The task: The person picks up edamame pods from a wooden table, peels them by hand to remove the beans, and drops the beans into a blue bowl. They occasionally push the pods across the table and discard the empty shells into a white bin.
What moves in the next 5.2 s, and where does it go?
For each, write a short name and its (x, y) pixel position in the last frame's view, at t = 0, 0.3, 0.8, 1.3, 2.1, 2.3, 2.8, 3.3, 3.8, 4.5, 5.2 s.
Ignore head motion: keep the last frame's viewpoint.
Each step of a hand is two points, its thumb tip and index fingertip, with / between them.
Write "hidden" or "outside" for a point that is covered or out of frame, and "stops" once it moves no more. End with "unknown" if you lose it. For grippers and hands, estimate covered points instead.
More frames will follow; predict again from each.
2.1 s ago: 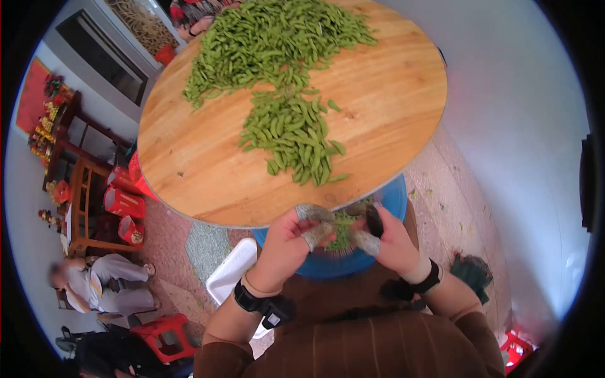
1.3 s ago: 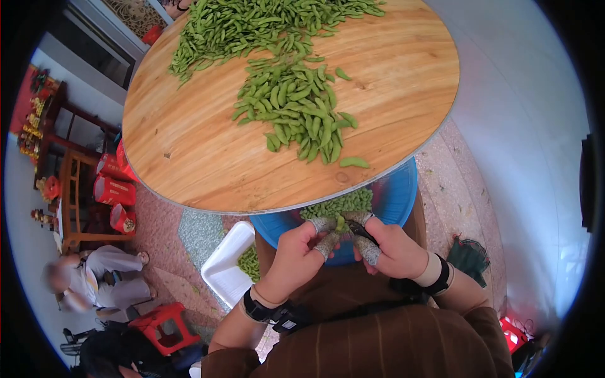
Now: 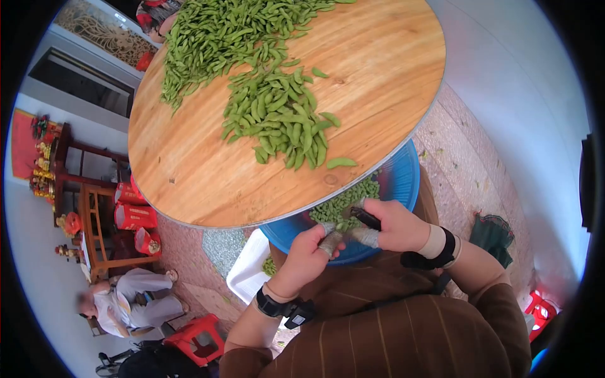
small black knife: (365, 218) (346, 232) (344, 235) (360, 217) (363, 220) (372, 194) (362, 207) (351, 220) (354, 234) (354, 231) (349, 236)
green edamame pod: (344, 227) (337, 246) (340, 249) (343, 226) (327, 228) (270, 258) hidden hidden hidden hidden hidden
green edamame pod: (341, 163) (341, 163) (341, 163) (341, 163) (341, 163) (341, 163) (351, 208) (335, 237) (333, 231) (341, 235) (338, 242)
left hand: (334, 242)/(343, 237) (329, 254)/(341, 249) (336, 251)/(342, 250) (334, 240)/(340, 241) (322, 242)/(325, 241) (274, 265)/(269, 263) (294, 252)/(287, 247) (335, 246)/(340, 240) (326, 240)/(330, 231) (329, 235)/(331, 237) (330, 247)/(336, 245)
right hand: (358, 234)/(355, 224) (353, 246)/(355, 233) (355, 248)/(355, 235) (350, 236)/(351, 234) (357, 231)/(358, 219) (364, 204)/(364, 190) (364, 215)/(362, 201) (338, 235)/(337, 231) (350, 245)/(337, 227) (350, 237)/(340, 236) (348, 243)/(356, 230)

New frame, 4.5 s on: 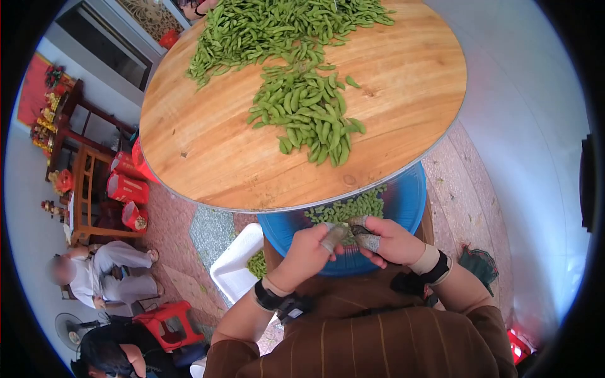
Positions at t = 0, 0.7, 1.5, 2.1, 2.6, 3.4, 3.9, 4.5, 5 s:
small black knife: (362, 232) (355, 238) (377, 127) (374, 227) (370, 220) (360, 230) (366, 227) (365, 145) (368, 226)
green edamame pod: (348, 235) (344, 242) (252, 261) hidden hidden hidden hidden hidden hidden
green edamame pod: (357, 125) (357, 125) (357, 125) (365, 221) (354, 213) (345, 228) (350, 229) hidden hidden
green edamame pod: hidden hidden hidden (357, 138) (357, 138) (357, 138) (357, 138) (351, 147) (342, 207)
left hand: (336, 234)/(337, 236) (334, 247)/(339, 246) (261, 276)/(248, 270) (344, 229)/(347, 224) (344, 226)/(352, 224) (339, 239)/(336, 235) (338, 250)/(346, 241) (256, 272)/(247, 261) (337, 230)/(346, 215)
right hand: (358, 238)/(348, 236) (353, 244)/(362, 233) (372, 138)/(376, 128) (372, 228)/(367, 211) (371, 235)/(361, 228) (354, 237)/(343, 232) (358, 239)/(360, 222) (360, 161)/(371, 151) (356, 236)/(358, 215)

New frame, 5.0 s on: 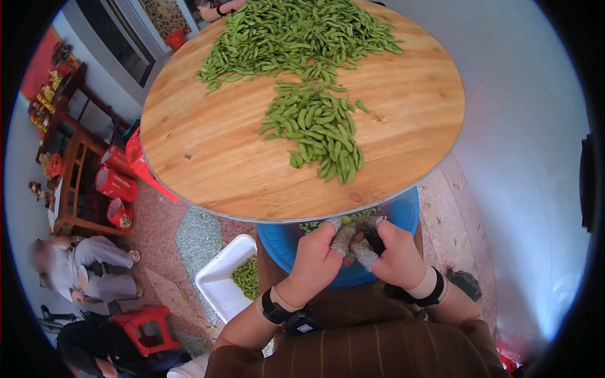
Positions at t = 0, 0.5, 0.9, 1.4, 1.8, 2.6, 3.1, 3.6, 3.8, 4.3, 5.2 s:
small black knife: (373, 240) (369, 241) (373, 245) (363, 244) (368, 244) (360, 241) (372, 199) (371, 194) (381, 204) (373, 231) (370, 238)
green edamame pod: (347, 222) (344, 236) (353, 248) (343, 245) (348, 251) (342, 256) hidden hidden hidden hidden hidden
green edamame pod: hidden hidden hidden hidden hidden hidden hidden (344, 213) (352, 221) (353, 228) (353, 236)
left hand: (344, 243)/(352, 229) (335, 251)/(347, 240) (345, 257)/(349, 251) (335, 253)/(334, 248) (346, 254)/(356, 252) (340, 262)/(347, 261) (256, 295)/(243, 291) (330, 219)/(347, 214) (339, 222)/(357, 220) (344, 236)/(349, 223) (345, 247)/(350, 245)
right hand: (362, 249)/(365, 229) (369, 255)/(350, 237) (371, 256)/(352, 241) (361, 253)/(348, 246) (371, 248)/(357, 248) (351, 257)/(355, 247) (358, 209)/(367, 198) (350, 205)/(353, 192) (364, 217)/(362, 199) (367, 243)/(361, 223) (368, 248)/(354, 234)

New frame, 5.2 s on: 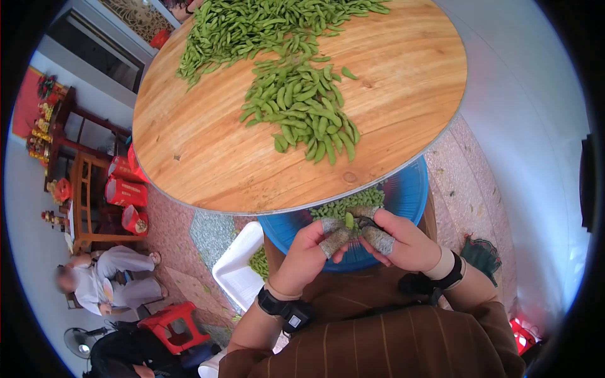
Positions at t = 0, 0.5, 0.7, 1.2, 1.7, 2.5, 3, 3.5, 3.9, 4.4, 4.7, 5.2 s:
small black knife: (369, 224) (373, 225) (379, 210) (372, 221) (375, 210) (373, 222) (366, 221) (375, 230) (360, 235) (361, 231) (376, 219) (451, 194)
green edamame pod: (350, 222) (353, 235) (357, 233) (352, 241) (346, 229) (357, 246) (346, 238) (351, 237) (340, 235) (342, 265) (251, 251) hidden
left hand: (342, 235)/(349, 232) (340, 242)/(354, 248) (350, 242)/(360, 238) (349, 252)/(354, 241) (341, 241)/(345, 233) (342, 245)/(360, 250) (342, 241)/(342, 236) (344, 246)/(350, 239) (333, 236)/(342, 238) (332, 265)/(336, 264) (277, 266)/(271, 256) (347, 187)/(347, 157)
right hand: (366, 235)/(351, 220) (369, 239)/(359, 238) (363, 225)/(360, 226) (363, 232)/(371, 227) (361, 219)/(365, 225) (362, 242)/(361, 242) (353, 232)/(357, 233) (361, 246)/(362, 238) (357, 245)/(355, 234) (354, 246)/(359, 232) (372, 228)/(378, 221) (446, 198)/(445, 192)

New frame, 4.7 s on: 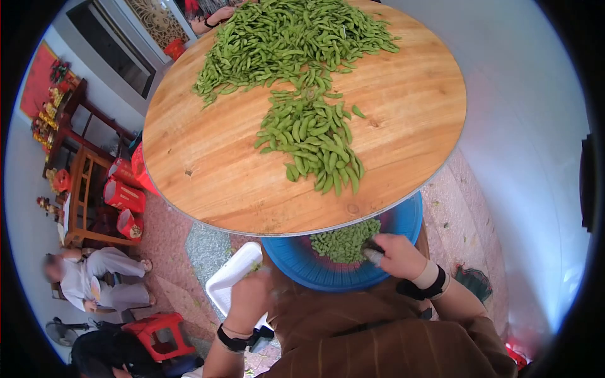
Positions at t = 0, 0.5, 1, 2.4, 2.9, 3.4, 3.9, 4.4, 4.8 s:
small black knife: (373, 247) (443, 226) (373, 233) (364, 253) (368, 241) (359, 249) (369, 237) (367, 259) (363, 250)
green edamame pod: hidden (348, 178) (348, 247) (344, 252) (344, 248) (345, 255) (351, 253) (360, 280) (352, 262)
left hand: (278, 284)/(273, 275) (350, 217)/(353, 191) (340, 265)/(340, 250) (340, 258)/(338, 250) (343, 258)/(350, 260) (336, 268)/(344, 271) (344, 263)/(347, 271) (352, 284)/(360, 285) (343, 270)/(350, 272)
right hand: (369, 255)/(376, 248) (438, 230)/(438, 224) (358, 243)/(357, 244) (357, 261)/(348, 257) (360, 252)/(355, 238) (366, 258)/(362, 245) (356, 254)/(359, 249) (361, 276)/(361, 272) (360, 261)/(360, 249)

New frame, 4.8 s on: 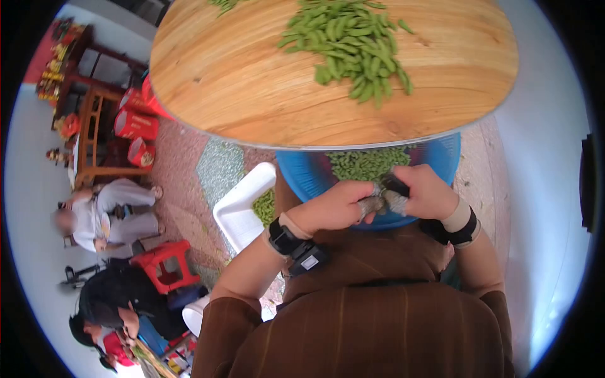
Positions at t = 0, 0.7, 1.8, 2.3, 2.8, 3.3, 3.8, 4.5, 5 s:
small black knife: (395, 184) (397, 148) (434, 82) (426, 163) (422, 170) (418, 176) (422, 180) (402, 179) (408, 172)
green edamame pod: hidden hidden (405, 71) (387, 141) (390, 190) (387, 150) (395, 167) (382, 168) (386, 192)
left hand: (368, 205)/(376, 209) (422, 264)/(434, 228) (349, 214)/(356, 192) (363, 144)/(377, 135) (371, 190)/(377, 205) (372, 178)/(380, 180) (369, 191)/(382, 175) (370, 184)/(370, 178) (383, 200)/(386, 205)
right hand: (390, 197)/(391, 183) (378, 166)/(376, 152) (429, 89)/(434, 81) (406, 166)/(412, 150) (423, 193)/(419, 184) (414, 197)/(405, 179) (416, 197)/(403, 180) (398, 187)/(389, 187) (393, 184)/(395, 188)

